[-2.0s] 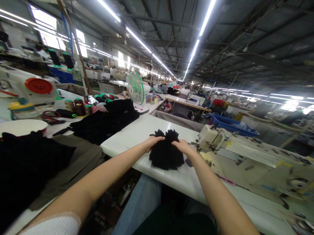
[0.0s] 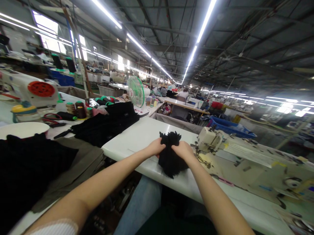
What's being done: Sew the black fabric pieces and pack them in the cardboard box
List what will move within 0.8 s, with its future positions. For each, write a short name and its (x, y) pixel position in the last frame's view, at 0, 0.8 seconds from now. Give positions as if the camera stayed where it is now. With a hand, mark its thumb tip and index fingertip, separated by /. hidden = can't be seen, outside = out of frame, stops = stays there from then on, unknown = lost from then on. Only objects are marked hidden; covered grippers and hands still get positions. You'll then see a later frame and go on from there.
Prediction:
left hand: (164, 146)/(166, 143) (167, 140)/(167, 143)

